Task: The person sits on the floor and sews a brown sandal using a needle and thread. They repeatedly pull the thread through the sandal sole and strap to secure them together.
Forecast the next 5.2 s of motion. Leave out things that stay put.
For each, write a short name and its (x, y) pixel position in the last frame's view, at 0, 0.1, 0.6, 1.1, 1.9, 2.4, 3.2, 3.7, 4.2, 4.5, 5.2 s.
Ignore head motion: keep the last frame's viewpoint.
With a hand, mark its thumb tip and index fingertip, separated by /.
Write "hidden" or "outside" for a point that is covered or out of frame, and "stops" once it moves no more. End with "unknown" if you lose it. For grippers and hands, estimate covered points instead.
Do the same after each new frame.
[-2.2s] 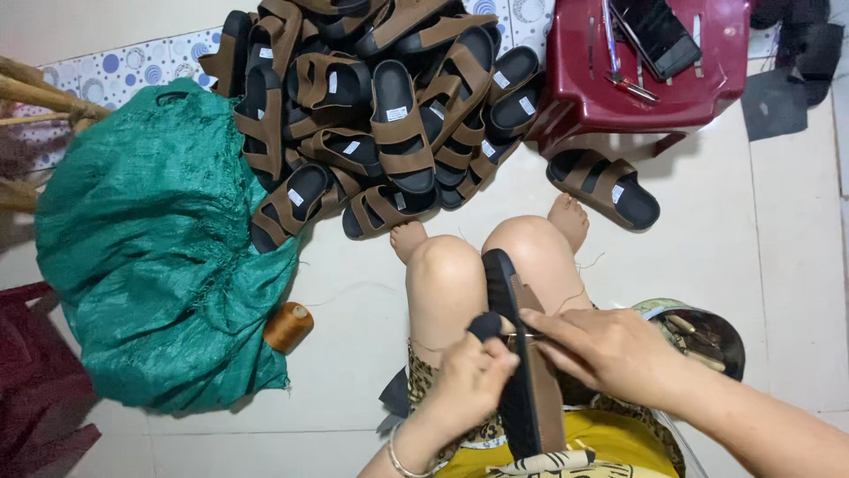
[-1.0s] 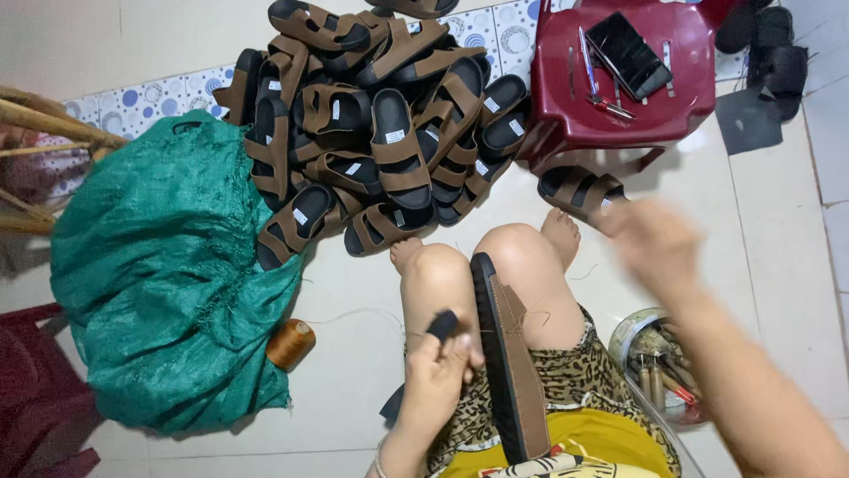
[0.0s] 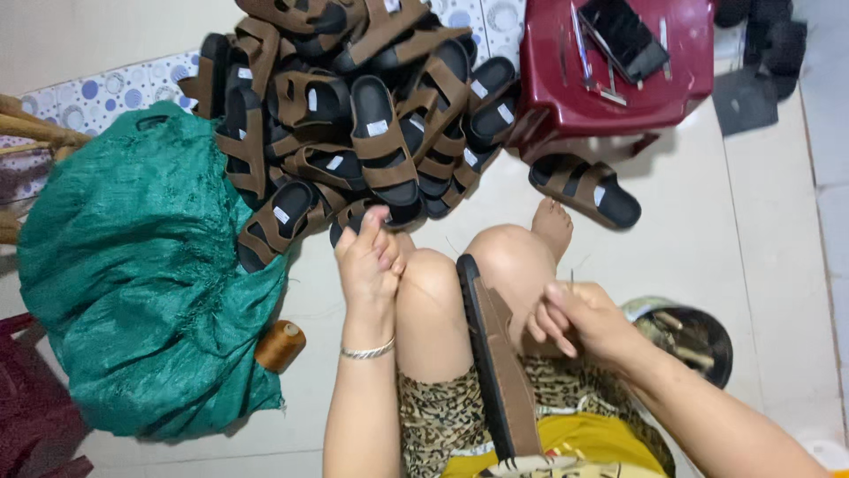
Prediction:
brown sandal with black sole: (499, 358) (499, 358) (504, 362) (504, 365) (510, 369) (504, 377) (506, 369) stops
sewing awl needle: (573, 292) (583, 289) (525, 341) (524, 339) (512, 335) (638, 318) (569, 323) (589, 295) (577, 323) (566, 367) (605, 284)
brown sewing thread: (435, 300) (433, 298) (497, 337) (497, 334) (479, 352) (526, 335) (453, 344) (511, 336) (504, 342) (450, 304) (450, 317)
left hand: (376, 213)/(388, 211) (358, 236)/(358, 240) (488, 374)/(465, 288) (493, 372)/(469, 288) (460, 364)/(475, 358) (457, 333)/(446, 340) (537, 408)/(500, 417) (467, 357)/(466, 329) (458, 344)/(483, 341) (409, 247)/(414, 242) (362, 290)/(352, 266)
right hand: (552, 280)/(563, 323) (566, 276)/(574, 293) (540, 358)/(508, 333) (547, 357)/(506, 330) (515, 351)/(508, 318) (615, 331)/(579, 305) (535, 343)/(532, 352) (559, 287)/(553, 287) (547, 325)/(533, 303) (539, 372)/(539, 378) (592, 295)/(574, 257)

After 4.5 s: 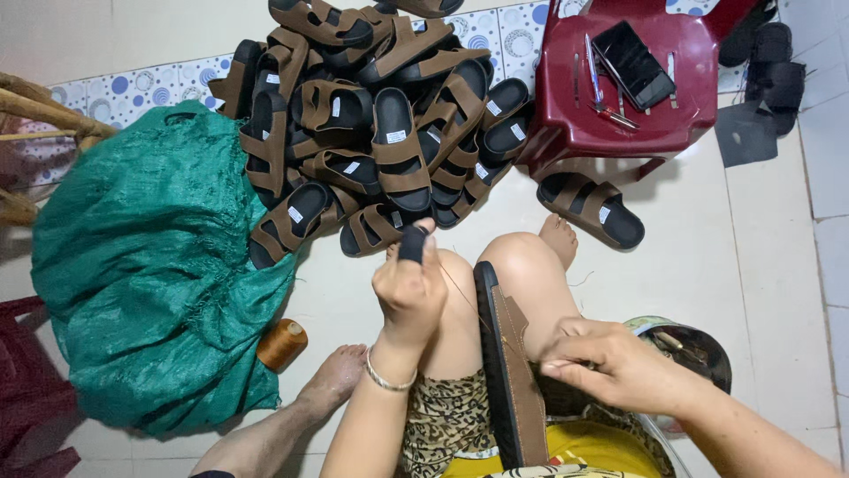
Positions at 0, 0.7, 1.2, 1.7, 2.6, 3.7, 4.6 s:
sewing awl needle: (573, 364) (611, 288) (534, 334) (543, 330) (518, 331) (582, 315) (555, 318)
brown sewing thread: (464, 297) (461, 314) (509, 331) (512, 328) (489, 343) (458, 325) (438, 330)
left hand: (430, 240)/(433, 237) (377, 285)/(368, 261) (505, 369)/(479, 280) (508, 371)/(485, 285) (478, 357)/(477, 357) (523, 365)/(523, 379) (496, 381)/(494, 396)
right hand: (547, 367)/(546, 374) (599, 298)/(582, 261) (547, 351)/(515, 324) (555, 353)/(518, 320) (522, 343)/(510, 307) (552, 327)/(553, 337) (534, 335)/(535, 342)

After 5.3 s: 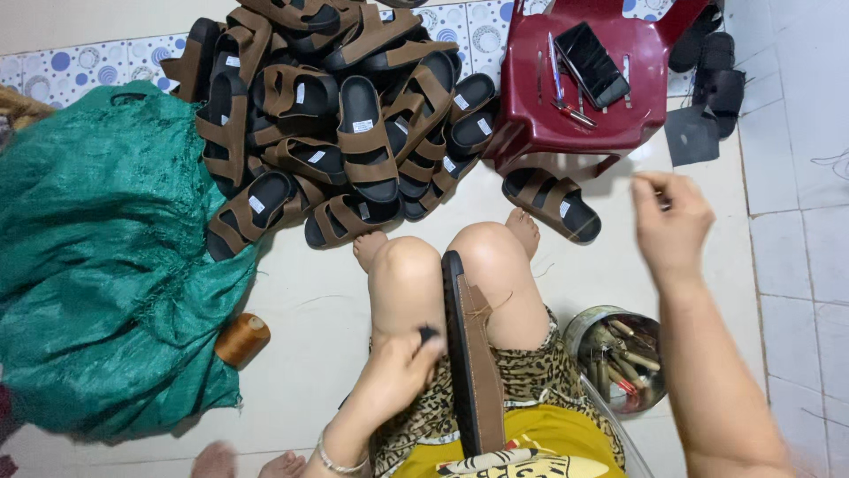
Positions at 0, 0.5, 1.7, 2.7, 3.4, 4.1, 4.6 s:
sewing awl needle: (662, 199) (526, 342) (493, 308) (479, 305) (521, 274) (691, 180) (523, 328)
brown sewing thread: (507, 295) (475, 306) (454, 310) (451, 317) (415, 307) (504, 295) (477, 296)
left hand: (441, 342)/(428, 371) (434, 213)/(432, 247) (459, 343)/(444, 256) (438, 315)/(446, 308) (497, 339)/(493, 351) (432, 352)/(428, 387) (419, 194)/(419, 190)
right hand: (633, 188)/(634, 189) (504, 341)/(503, 348) (505, 322)/(473, 300) (486, 319)/(471, 284) (503, 286)/(500, 303) (659, 175)/(659, 164) (494, 325)/(499, 337)

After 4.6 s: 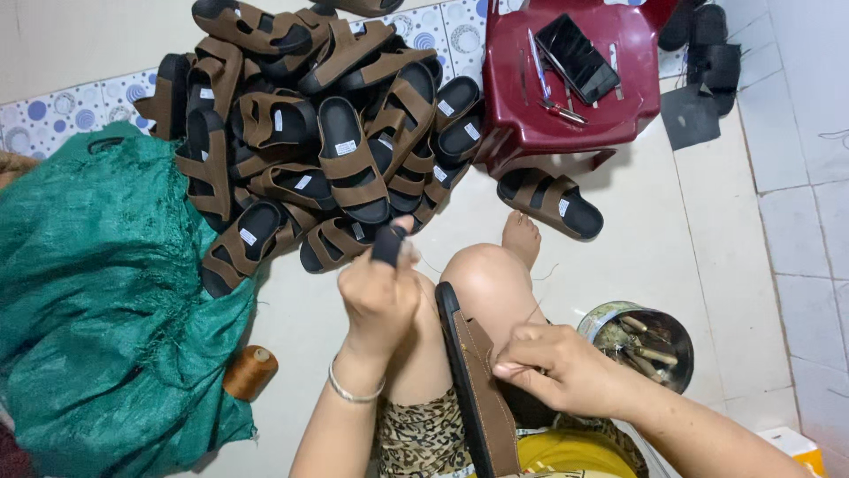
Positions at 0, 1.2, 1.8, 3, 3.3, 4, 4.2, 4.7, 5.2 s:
brown sandal with black sole: (478, 381) (482, 381) (484, 380) (481, 369) (476, 370) (476, 354) stops
sewing awl needle: (528, 368) (491, 333) (474, 319) (487, 321) (501, 314) (492, 317) (491, 316) (627, 308) (588, 366)
brown sewing thread: (475, 343) (462, 336) hidden (464, 318) (448, 303) (455, 333) (471, 345) (513, 321) (430, 339)
left hand: (401, 240)/(401, 233) (462, 366)/(440, 288) (464, 359)/(440, 286) (449, 310)/(444, 287) (383, 261)/(371, 261) (438, 356)/(430, 364) (435, 371)/(446, 356) (433, 348)/(422, 345) (344, 358)/(306, 335)
right hand: (497, 368)/(504, 377) (508, 342)/(473, 328) (487, 335)/(471, 322) (485, 332)/(476, 308) (494, 322)/(488, 298) (495, 325)/(486, 307) (494, 328)/(485, 303) (609, 325)/(568, 287) (548, 378)/(546, 373)

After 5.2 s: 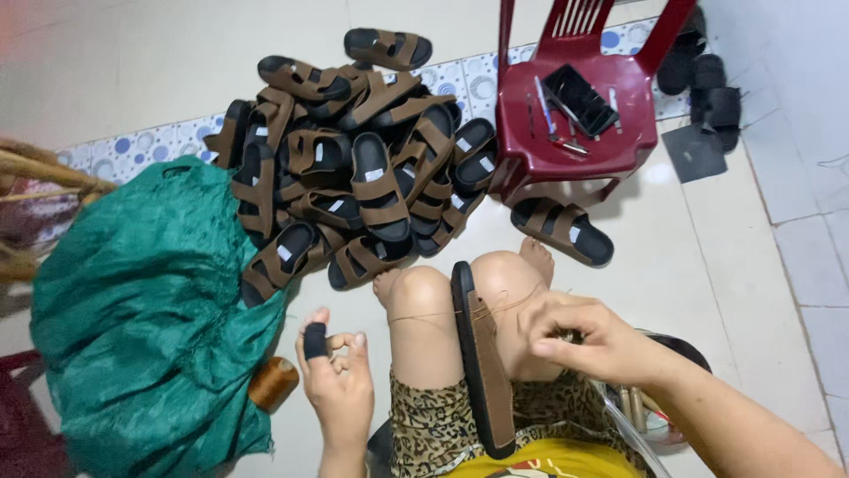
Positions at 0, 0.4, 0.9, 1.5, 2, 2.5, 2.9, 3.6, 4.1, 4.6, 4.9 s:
sewing awl needle: (565, 335) (513, 370) (639, 222) (516, 321) (549, 273) (493, 307) (489, 307) (476, 302) (496, 304) (489, 293) (471, 292)
brown sewing thread: (431, 315) (496, 306) (531, 273) (465, 312) (416, 319) (470, 308) (467, 306) (471, 307) (474, 307) (453, 298) (447, 299)
left hand: (358, 337)/(327, 314) (449, 335)/(446, 309) (371, 316)/(376, 308) (286, 278)/(310, 280) (328, 306)/(343, 315) (466, 329)/(451, 266) (470, 331)/(450, 265) (471, 325)/(449, 282) (462, 312)/(461, 312) (445, 305)/(438, 297) (444, 307)/(430, 276)
right hand: (530, 344)/(530, 343) (509, 371)/(506, 366) (604, 211)/(614, 213) (489, 323)/(491, 335) (520, 240)/(522, 250) (509, 324)/(480, 302) (515, 314)/(480, 302) (479, 308)/(469, 285) (504, 321)/(486, 289) (513, 314)/(476, 284) (485, 305)/(474, 284)

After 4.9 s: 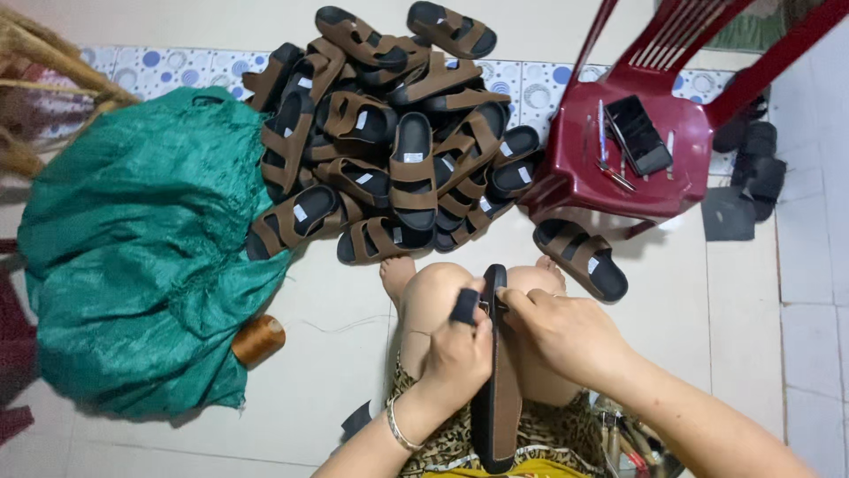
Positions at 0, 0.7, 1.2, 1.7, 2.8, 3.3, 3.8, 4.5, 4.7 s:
sewing awl needle: (507, 305) (536, 320) (515, 314) (533, 319) (692, 247) (548, 347) (572, 298) (526, 307) (526, 307)
brown sewing thread: (487, 308) (491, 324) (486, 329) (501, 325) (551, 298) (485, 284) (458, 280) (493, 301) (493, 303)
left hand: (483, 316)/(476, 281) (479, 327)/(467, 285) (485, 330)/(470, 288) (489, 329)/(486, 278) (467, 344)/(473, 343) (460, 221)/(471, 207) (410, 210)/(424, 216) (491, 319)/(490, 262) (496, 323)/(495, 269)
right hand: (518, 322)/(513, 298) (543, 341)/(522, 316) (534, 323)/(522, 314) (560, 337)/(526, 304) (669, 238)/(665, 233) (532, 345)/(533, 350) (565, 270)/(558, 290) (536, 327)/(514, 299) (538, 327)/(514, 299)

